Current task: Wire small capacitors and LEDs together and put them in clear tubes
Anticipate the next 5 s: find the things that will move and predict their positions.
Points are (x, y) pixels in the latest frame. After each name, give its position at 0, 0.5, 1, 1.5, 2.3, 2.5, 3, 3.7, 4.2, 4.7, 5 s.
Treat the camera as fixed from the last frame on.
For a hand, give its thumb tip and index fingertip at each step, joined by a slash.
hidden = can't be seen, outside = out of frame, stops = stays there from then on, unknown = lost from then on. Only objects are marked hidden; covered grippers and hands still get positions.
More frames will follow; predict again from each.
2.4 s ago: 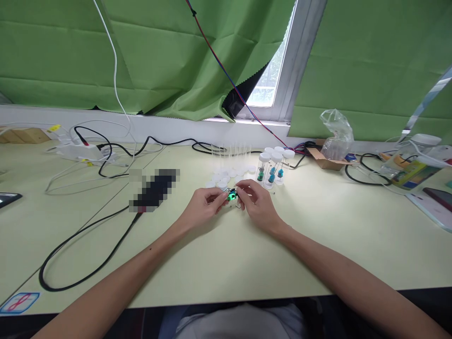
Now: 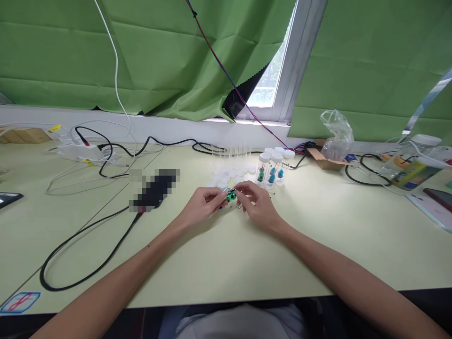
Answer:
right hand: (237, 193)/(234, 191) (237, 191)/(235, 193) (235, 191)/(239, 204) (235, 194)/(236, 196) (237, 191)/(239, 200) (236, 193)/(239, 202) (238, 189)/(242, 204) (236, 191)/(247, 209) (236, 194)/(235, 194) (238, 190)/(247, 209) (240, 187)/(241, 200)

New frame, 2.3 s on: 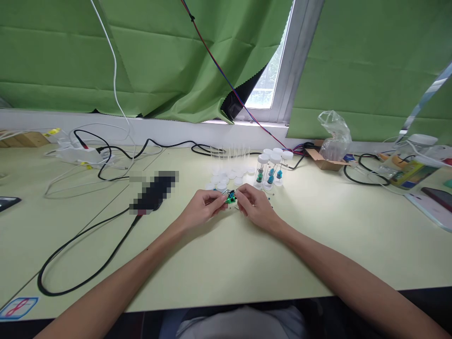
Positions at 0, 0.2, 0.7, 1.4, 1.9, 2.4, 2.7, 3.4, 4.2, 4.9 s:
right hand: (236, 193)/(238, 201) (235, 195)/(239, 203) (237, 190)/(241, 205) (236, 193)/(246, 210) (235, 196)/(234, 195) (237, 191)/(246, 210) (239, 189)/(240, 202) (236, 193)/(245, 209) stops

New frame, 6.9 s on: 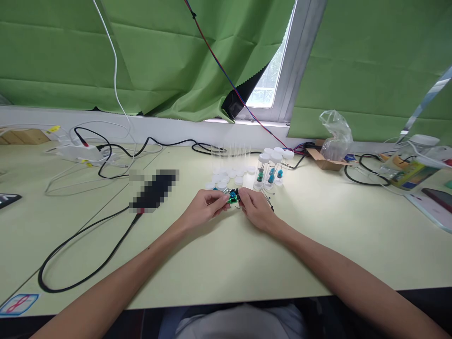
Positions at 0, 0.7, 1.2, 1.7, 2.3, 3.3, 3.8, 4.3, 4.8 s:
green component with wire leads: (232, 201) (230, 200) (231, 202) (234, 202) (234, 202) (234, 202) (234, 197) (239, 187) (232, 192)
left hand: (232, 195)/(220, 213) (231, 194)/(226, 212) (232, 196)/(226, 214) (234, 199)/(228, 213) (235, 202)/(230, 213) (235, 202)/(229, 213) (225, 186)/(232, 195) (230, 191)/(225, 194) (233, 196)/(233, 192)
right hand: (239, 189)/(243, 206) (236, 195)/(240, 204) (236, 194)/(244, 208) (237, 192)/(243, 207) (237, 193)/(244, 208) (236, 193)/(244, 209) (239, 185)/(243, 203) (244, 179)/(248, 197) (236, 188)/(240, 201)

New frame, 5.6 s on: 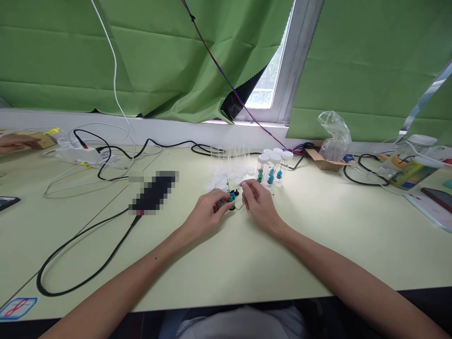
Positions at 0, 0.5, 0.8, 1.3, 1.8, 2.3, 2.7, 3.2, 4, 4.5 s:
green component with wire leads: (232, 205) (236, 214) (238, 211) (240, 207) (241, 208) (240, 208) (241, 208) (246, 195) (241, 189) (233, 193)
clear tube: hidden hidden hidden hidden hidden (215, 158) (218, 165) (223, 193) (228, 195) (228, 196)
left hand: (234, 202)/(233, 205) (236, 212)/(236, 219) (237, 211)/(237, 213) (221, 187)/(213, 201) (223, 176)/(216, 167) (229, 167)/(225, 162) (229, 164)/(224, 157) (230, 192)/(229, 183) (234, 197)/(235, 191) (233, 196)/(234, 189)
right hand: (243, 184)/(239, 190) (237, 192)/(234, 195) (239, 191)/(237, 198) (241, 190)/(238, 195) (241, 191)/(238, 195) (241, 191)/(238, 195) (241, 191)/(238, 196) (258, 176)/(254, 180) (260, 172)/(258, 178) (250, 177)/(252, 185)

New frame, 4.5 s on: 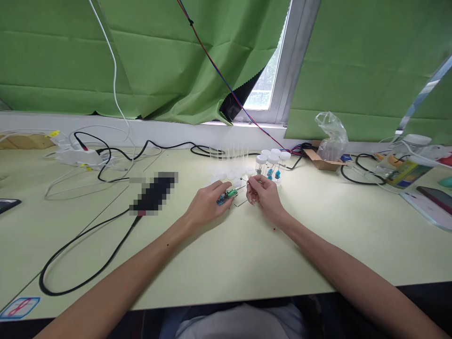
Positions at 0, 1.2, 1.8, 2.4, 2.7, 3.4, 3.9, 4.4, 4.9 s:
green component with wire leads: (232, 193) (229, 195) (228, 198) (224, 196) (224, 197) stops
right hand: (249, 177)/(251, 185) (244, 184)/(251, 190) (243, 186)/(250, 193) (248, 178)/(248, 187) (249, 177)/(246, 189) (246, 180)/(251, 194) (245, 181)/(251, 195) stops

